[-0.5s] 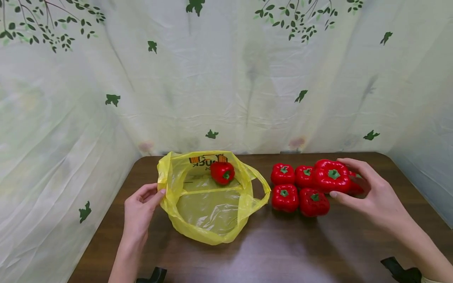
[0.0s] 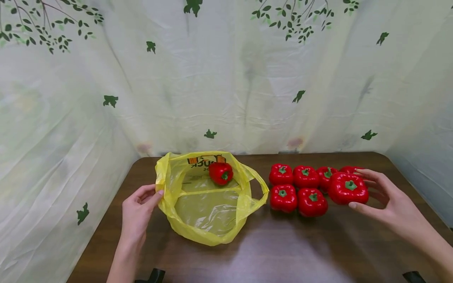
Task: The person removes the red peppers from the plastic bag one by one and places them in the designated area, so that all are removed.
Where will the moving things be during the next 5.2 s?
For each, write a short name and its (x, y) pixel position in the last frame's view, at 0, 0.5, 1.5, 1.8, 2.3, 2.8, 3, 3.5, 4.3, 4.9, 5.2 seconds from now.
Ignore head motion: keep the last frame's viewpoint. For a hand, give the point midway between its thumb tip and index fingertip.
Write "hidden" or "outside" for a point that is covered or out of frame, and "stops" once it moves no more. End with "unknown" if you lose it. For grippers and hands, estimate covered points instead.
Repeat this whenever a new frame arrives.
red bell pepper: (348, 189) (348, 202) (343, 202) (342, 201) (340, 200) stops
right hand: (345, 187) (346, 200) (341, 197) (341, 197) (340, 196) (339, 197) (339, 198) (338, 197) (344, 191) (306, 182) (281, 181)

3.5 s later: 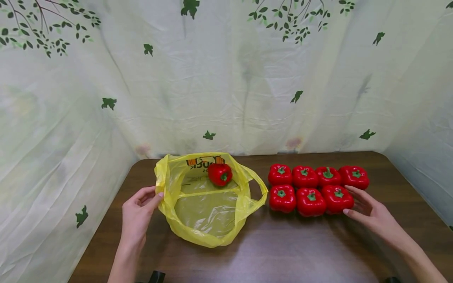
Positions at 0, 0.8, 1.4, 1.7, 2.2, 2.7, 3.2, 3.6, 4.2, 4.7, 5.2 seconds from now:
red bell pepper: (220, 175) (220, 175) (220, 175) (220, 175) (220, 175) (220, 175) (218, 174) (218, 174) (218, 177) (214, 181) (213, 185)
right hand: (337, 197) (343, 190) (305, 182) (279, 182) (243, 183) (215, 179) (208, 172) (208, 173) (208, 174) (207, 178) (205, 184)

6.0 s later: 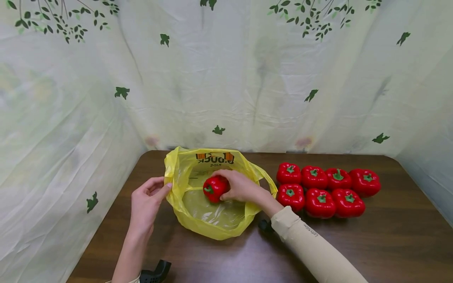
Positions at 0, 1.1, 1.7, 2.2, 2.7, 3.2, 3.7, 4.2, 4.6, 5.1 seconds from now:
red bell pepper: (216, 189) (215, 191) (220, 191) (228, 190) (242, 188) (263, 188) (287, 195) (310, 199) (327, 203) (349, 204)
right hand: (210, 187) (210, 188) (216, 188) (226, 187) (237, 185) (259, 186) (282, 192) (306, 198) (323, 201) (345, 203)

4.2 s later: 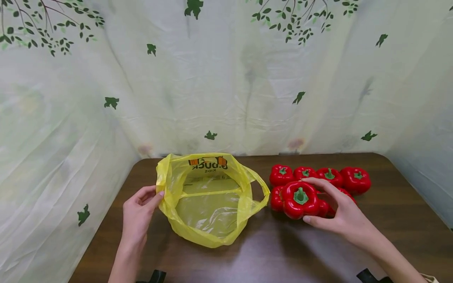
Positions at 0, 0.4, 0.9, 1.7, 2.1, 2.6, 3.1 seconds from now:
red bell pepper: (300, 200) (317, 202) (339, 202) (377, 200) (391, 202) (385, 208) hidden
right hand: (297, 198) (313, 201) (335, 201) (373, 201) (388, 201) (381, 205) unknown

